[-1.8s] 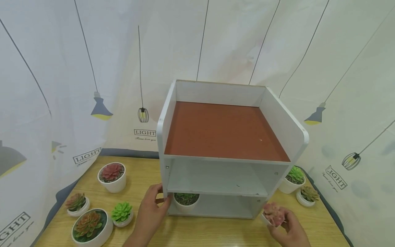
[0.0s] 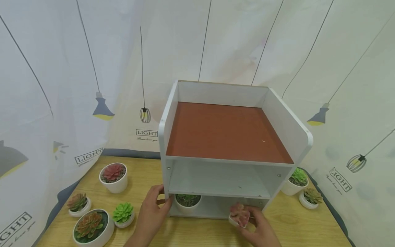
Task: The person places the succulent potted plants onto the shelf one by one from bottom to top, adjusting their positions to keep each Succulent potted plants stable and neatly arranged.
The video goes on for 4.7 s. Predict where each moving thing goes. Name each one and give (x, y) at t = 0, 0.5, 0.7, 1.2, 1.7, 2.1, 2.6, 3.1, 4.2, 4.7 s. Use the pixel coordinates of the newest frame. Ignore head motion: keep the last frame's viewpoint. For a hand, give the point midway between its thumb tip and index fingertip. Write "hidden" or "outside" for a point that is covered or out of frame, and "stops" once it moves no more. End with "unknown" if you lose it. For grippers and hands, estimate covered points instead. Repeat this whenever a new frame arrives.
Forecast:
pink succulent in small square white pot: (239, 216) (230, 216) (227, 216) (222, 215) (218, 214) (217, 212) (217, 209) (217, 209) (216, 204) (216, 204)
right hand: (236, 212) (227, 212) (225, 213) (220, 212) (217, 211) (216, 208) (220, 206) (219, 212) (218, 210) (224, 211)

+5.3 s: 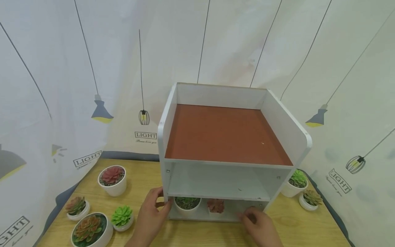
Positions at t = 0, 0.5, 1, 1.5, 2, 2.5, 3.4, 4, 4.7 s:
right hand: (238, 211) (248, 212) (258, 211) (263, 205) (270, 201) (282, 199) (294, 202) (303, 202) (307, 205)

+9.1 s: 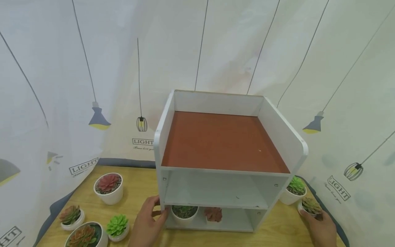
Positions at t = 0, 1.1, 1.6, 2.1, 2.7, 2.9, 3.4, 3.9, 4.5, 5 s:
yellow-brown succulent in small round white pot: (309, 207) (312, 212) (310, 212) (308, 211) (304, 213) (302, 214) (295, 217) (289, 218) (284, 224) (276, 230)
right hand: (306, 206) (308, 209) (306, 207) (302, 205) (298, 208) (296, 209) (290, 212) (284, 211) (278, 218) (271, 224)

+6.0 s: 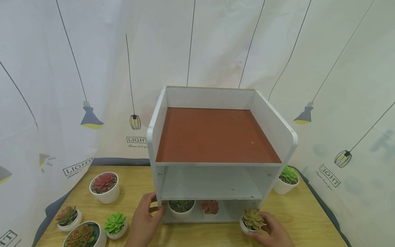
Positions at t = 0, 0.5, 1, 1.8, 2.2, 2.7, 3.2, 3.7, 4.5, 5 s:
yellow-brown succulent in small round white pot: (252, 222) (246, 222) (240, 221) (237, 219) (237, 219) (238, 219) (238, 216) (237, 211) stops
right hand: (248, 216) (243, 217) (237, 217) (235, 216) (234, 215) (234, 216) (236, 215) (237, 217) stops

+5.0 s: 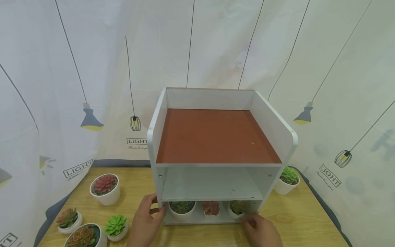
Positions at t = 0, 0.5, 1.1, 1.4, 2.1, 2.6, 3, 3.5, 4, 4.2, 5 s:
right hand: (240, 217) (249, 214) (260, 206) (266, 203) (278, 191) (284, 184) (288, 182) (289, 179) (289, 177) (288, 176) (284, 175)

